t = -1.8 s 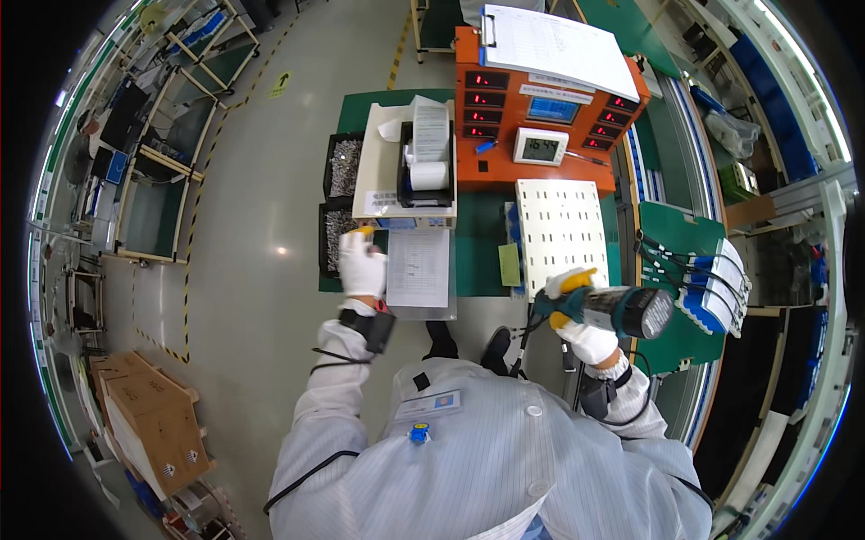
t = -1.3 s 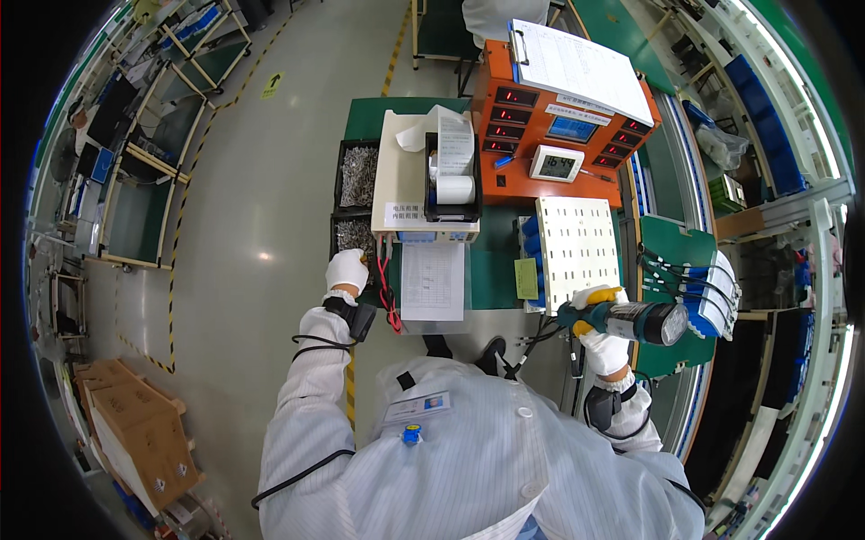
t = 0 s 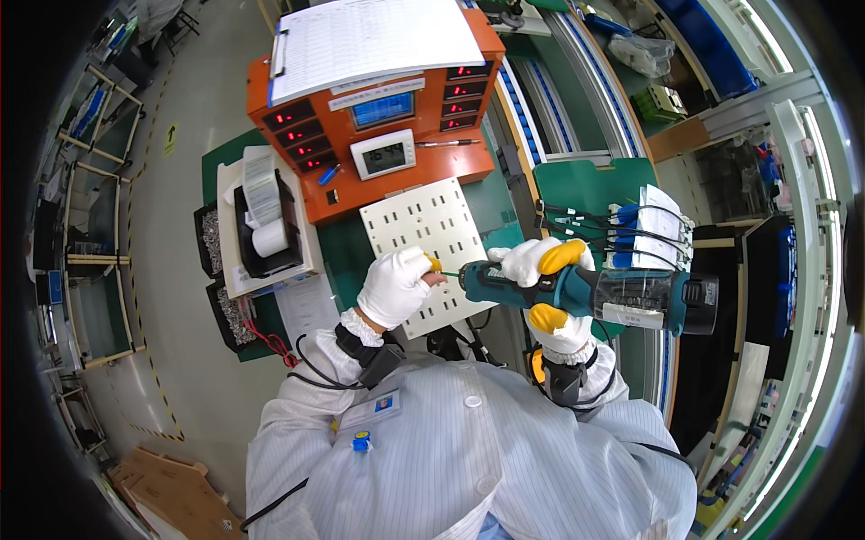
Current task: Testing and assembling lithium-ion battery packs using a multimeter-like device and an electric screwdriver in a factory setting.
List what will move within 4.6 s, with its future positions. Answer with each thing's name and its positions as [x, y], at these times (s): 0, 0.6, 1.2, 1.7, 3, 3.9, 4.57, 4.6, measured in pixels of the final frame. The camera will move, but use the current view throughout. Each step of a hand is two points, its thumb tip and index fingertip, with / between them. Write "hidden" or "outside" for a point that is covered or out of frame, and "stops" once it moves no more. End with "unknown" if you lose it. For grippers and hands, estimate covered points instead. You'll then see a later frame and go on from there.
teal electric screwdriver: [589, 292] [592, 229] [551, 188] [540, 154] [509, 95] [492, 91] [473, 94] [468, 95]
left hand: [442, 279]/[432, 273] [459, 254]/[456, 242] [447, 226]/[454, 207] [452, 228]/[453, 205] [444, 518]/[462, 515] outside outside outside
right hand: [538, 314]/[544, 270] [537, 257]/[534, 218] [487, 214]/[503, 175] [486, 189]/[491, 163] [466, 133]/[481, 115] [454, 139]/[468, 126] [444, 147]/[456, 127] [438, 147]/[448, 127]

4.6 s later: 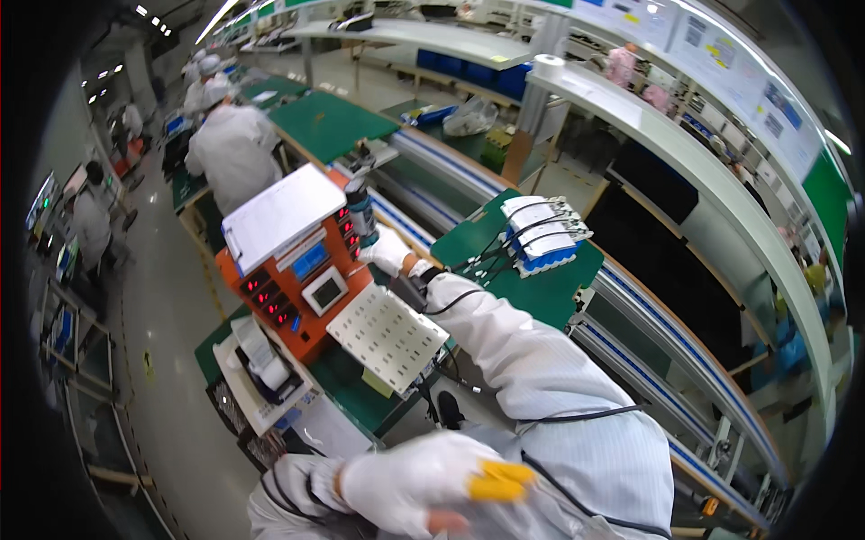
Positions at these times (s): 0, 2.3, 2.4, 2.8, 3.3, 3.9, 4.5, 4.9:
teal electric screwdriver: [362, 217] [489, 281] [483, 277] [399, 273] [361, 278] [361, 284] [352, 280] [354, 270]
left hand: outside/[523, 491] [431, 366]/[420, 364] [427, 364]/[417, 362] [368, 348]/[359, 338] [364, 357]/[348, 346] [241, 408]/[237, 401] [240, 401]/[240, 400] [280, 352]/[283, 349]
right hand: [361, 256]/[362, 243] [468, 277]/[456, 303] [460, 282]/[452, 299] [369, 320]/[362, 290] [341, 318]/[336, 298] [344, 318]/[337, 299] [337, 319]/[332, 298] [340, 286]/[337, 276]

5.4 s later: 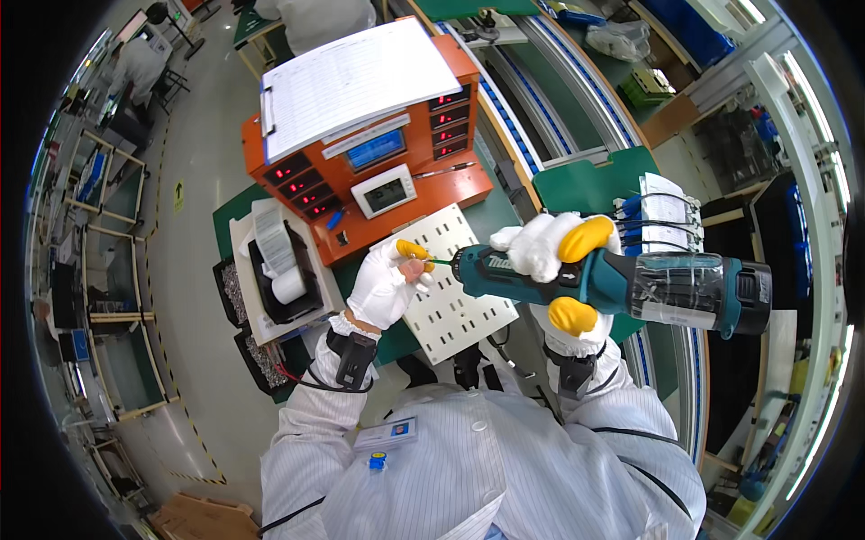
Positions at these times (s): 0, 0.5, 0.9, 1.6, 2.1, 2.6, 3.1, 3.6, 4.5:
teal electric screwdriver: [615, 282] [556, 191] [485, 163] [477, 147] [472, 151] [496, 121] [409, 176] [401, 188] [313, 196]
left hand: [419, 264]/[421, 252] [449, 221]/[449, 211] [440, 212]/[438, 205] [364, 255]/[365, 254] [381, 260]/[373, 252] [414, 303]/[372, 280] [424, 302]/[394, 296] [427, 301]/[401, 293] [403, 303]/[392, 286]
right hand: [569, 316]/[566, 248] [495, 212]/[507, 174] [453, 196]/[459, 156] [442, 189]/[446, 164] [442, 191]/[444, 168] [442, 175]/[441, 141] [359, 238]/[356, 206] [352, 246]/[351, 218] [326, 249]/[324, 209]

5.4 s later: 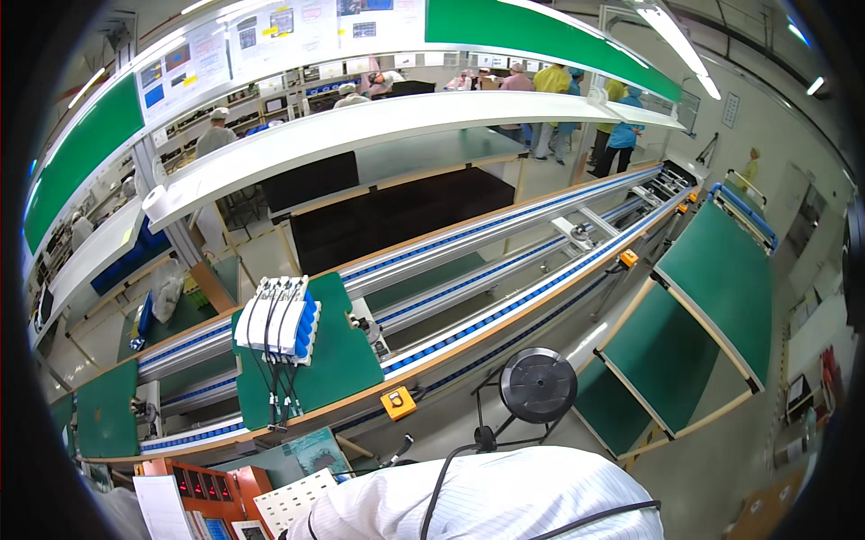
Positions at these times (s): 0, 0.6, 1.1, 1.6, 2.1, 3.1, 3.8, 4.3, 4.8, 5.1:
teal electric screwdriver: outside outside [152, 212] [231, 167] [212, 202] stops
small white printed label: hidden hidden hidden hidden hidden hidden hidden outside outside [281, 525]
left hand: [332, 509]/[330, 511] [346, 539]/outside outside outside outside outside unknown
right hand: outside outside [196, 262]/[185, 224] [316, 131]/[311, 114] unknown

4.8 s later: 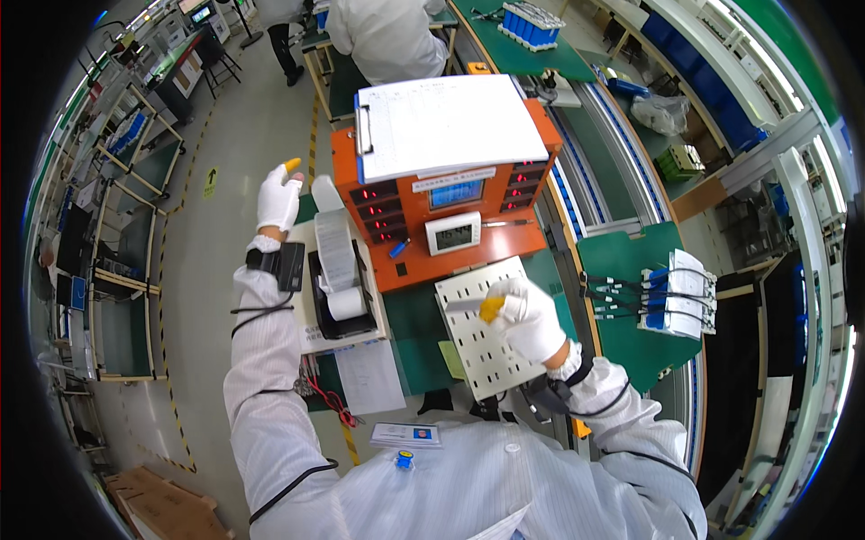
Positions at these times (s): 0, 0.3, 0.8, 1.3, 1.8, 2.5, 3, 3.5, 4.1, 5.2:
small white printed label: [464, 306] [494, 299] [494, 325] [486, 322] [486, 322] [490, 322] [495, 324] [496, 324] [495, 320] [503, 316]
left hand: [304, 177]/[300, 164] [426, 293]/[418, 274] [482, 338]/[474, 340] [475, 331]/[460, 336] [476, 330]/[464, 337] [461, 352]/[434, 351] [473, 378]/[470, 390] [475, 388]/[481, 392] [434, 304]/[445, 306] [456, 387]/[455, 367]
right hand: [494, 314]/[491, 307] [518, 297]/[516, 290] [509, 312]/[504, 306] [496, 308]/[494, 300] [496, 307]/[497, 299] [508, 295]/[512, 280] [471, 287]/[473, 246] [471, 267]/[489, 264] [543, 293]/[546, 302] [565, 328]/[566, 312]

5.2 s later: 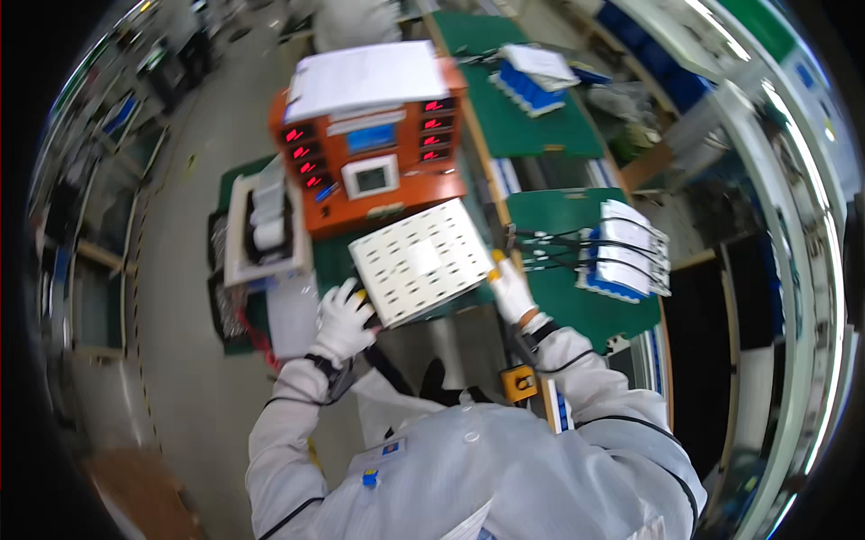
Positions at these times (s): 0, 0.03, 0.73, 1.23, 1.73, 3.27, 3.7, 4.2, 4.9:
left hand: [376, 329]/[375, 307] [375, 327]/[374, 307] [358, 317]/[353, 314] [383, 337]/[369, 336] [407, 298]/[392, 284] [358, 316]/[357, 304] [354, 308]/[357, 298] [336, 312]/[342, 305] [354, 318]/[359, 310]
right hand: [490, 275]/[494, 260] [489, 282]/[492, 267] [474, 303]/[485, 279] [455, 285]/[461, 268] [464, 276]/[467, 252] [513, 243]/[515, 229] [548, 143]/[555, 138] [543, 146]/[556, 137] [546, 155]/[561, 147]

